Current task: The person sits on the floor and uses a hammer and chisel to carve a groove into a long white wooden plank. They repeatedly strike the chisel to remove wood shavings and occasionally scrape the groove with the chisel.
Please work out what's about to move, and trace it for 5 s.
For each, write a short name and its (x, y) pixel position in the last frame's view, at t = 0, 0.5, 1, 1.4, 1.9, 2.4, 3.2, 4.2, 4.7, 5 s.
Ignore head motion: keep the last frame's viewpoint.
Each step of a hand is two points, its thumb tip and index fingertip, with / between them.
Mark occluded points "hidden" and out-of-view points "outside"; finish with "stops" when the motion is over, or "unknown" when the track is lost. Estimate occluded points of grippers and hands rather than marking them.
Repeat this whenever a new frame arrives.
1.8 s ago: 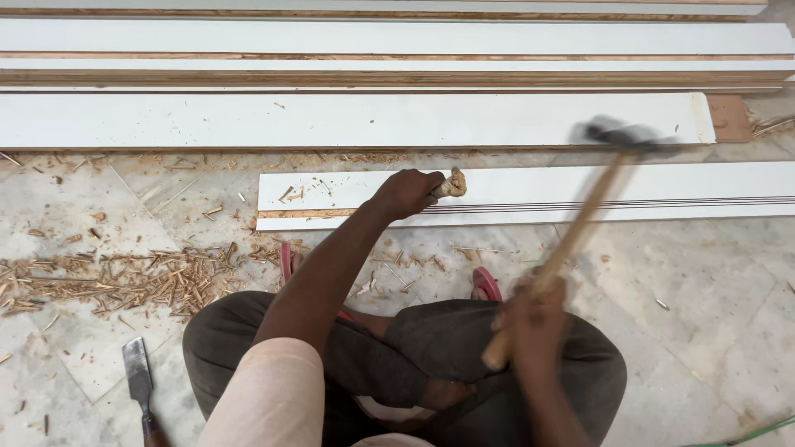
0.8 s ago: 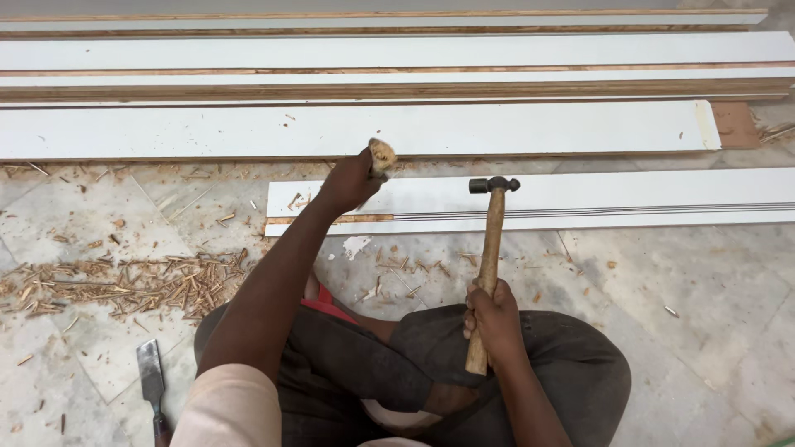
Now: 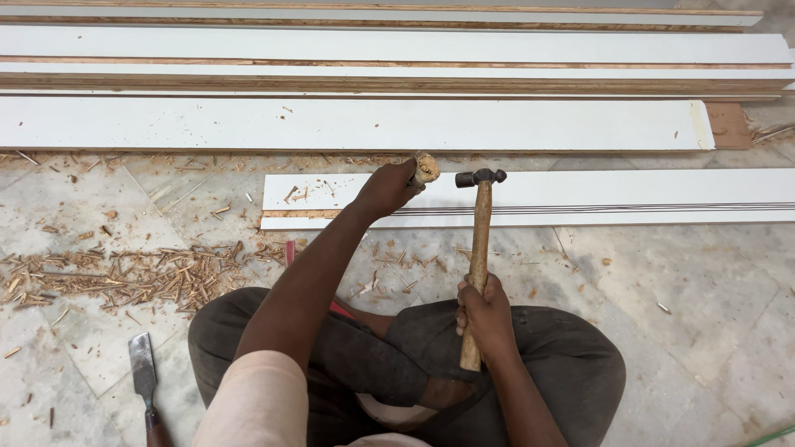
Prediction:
ball-peen hammer with wooden handle: (479, 246) (506, 233) (508, 231) (492, 237) (506, 236) (468, 252) (486, 241) (475, 244) (504, 237) (479, 250)
chisel with pale mushroomed wooden handle: (417, 178) (425, 182) (423, 186) (420, 186) (425, 188) (418, 194) (414, 183) (414, 187) (421, 192) (414, 192)
left hand: (422, 189)/(413, 176) (426, 191)/(424, 174) (424, 195)/(422, 181) (423, 195)/(422, 180) (421, 195)/(425, 185) (412, 199)/(414, 193) (414, 194)/(412, 180) (415, 196)/(414, 182) (416, 199)/(419, 188) (406, 197)/(410, 189)
right hand: (461, 283)/(464, 278) (480, 281)/(481, 274) (478, 280)/(482, 275) (469, 281)/(472, 275) (469, 280)/(473, 271) (456, 286)/(459, 285) (463, 280)/(466, 274) (458, 285)/(462, 274) (471, 280)/(475, 275) (462, 287)/(463, 279)

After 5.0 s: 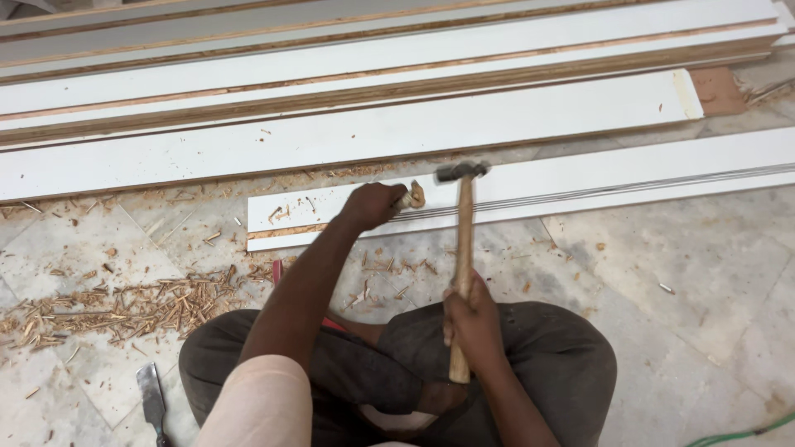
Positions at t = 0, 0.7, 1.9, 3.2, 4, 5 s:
ball-peen hammer with wooden handle: (463, 253) (522, 228) (454, 254) (494, 238) (453, 253) (452, 256)
chisel with pale mushroomed wooden handle: (402, 201) (404, 198) (406, 196) (401, 195) (399, 193) (384, 207)
left hand: (395, 207)/(399, 199) (403, 207)/(402, 195) (404, 205)/(405, 195) (400, 205)/(397, 193) (401, 203)/(399, 191) (379, 211)/(380, 206)
right hand: (449, 292)/(450, 284) (487, 279)/(491, 266) (439, 293)/(444, 280) (466, 275)/(471, 275) (438, 291)/(445, 285) (438, 291)/(444, 291)

